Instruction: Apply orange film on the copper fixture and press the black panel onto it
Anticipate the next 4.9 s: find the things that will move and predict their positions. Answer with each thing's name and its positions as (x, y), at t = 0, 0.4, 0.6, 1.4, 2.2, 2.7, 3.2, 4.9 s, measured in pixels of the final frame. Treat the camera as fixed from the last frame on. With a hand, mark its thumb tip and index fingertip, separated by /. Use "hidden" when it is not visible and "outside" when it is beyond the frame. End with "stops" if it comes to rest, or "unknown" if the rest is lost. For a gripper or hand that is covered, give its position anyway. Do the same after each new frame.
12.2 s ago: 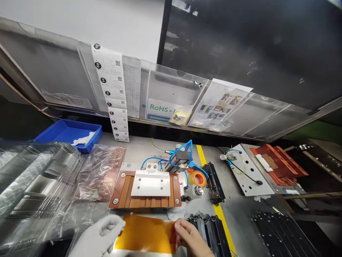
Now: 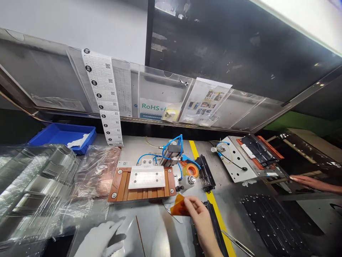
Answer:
orange film strip: (180, 207) (151, 223) (150, 199) (147, 182) (147, 181) (144, 178) (144, 178) hidden
black panel with silver center: hidden hidden hidden hidden hidden (203, 228) (196, 237) (148, 179)
left hand: (123, 237)/(128, 223) (143, 208)/(140, 218) (135, 191)/(132, 200) (131, 175)/(124, 182) (133, 174)/(127, 183) unknown
right hand: (185, 200)/(183, 202) (149, 211)/(153, 208) (166, 190)/(167, 200) (162, 172)/(167, 180) (176, 183)/(177, 183) (203, 190)/(199, 189) (210, 222)/(204, 236) (192, 213)/(183, 209)

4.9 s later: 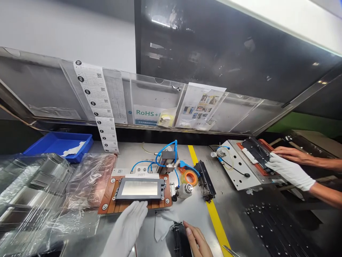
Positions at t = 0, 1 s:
left hand: (138, 229)/(148, 212) (137, 194)/(132, 179)
right hand: (187, 227)/(179, 222) (173, 199)/(170, 195)

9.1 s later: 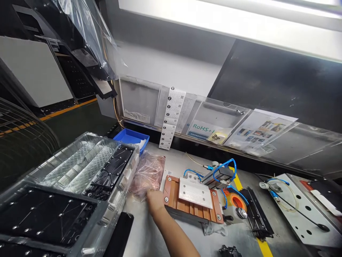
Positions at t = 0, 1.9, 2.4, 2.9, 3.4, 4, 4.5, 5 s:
orange film strip: hidden outside (234, 233) (216, 236) (201, 237) (209, 232) (201, 197) (197, 193)
large orange film sheet: hidden outside (154, 231) (139, 210) (142, 198) stops
right hand: (141, 197)/(143, 192) (196, 256)/(191, 250) (257, 228)/(250, 225) (221, 223)/(218, 229) (206, 229)/(204, 231) (214, 232)/(211, 233) (219, 198)/(218, 210) (213, 192)/(215, 204)

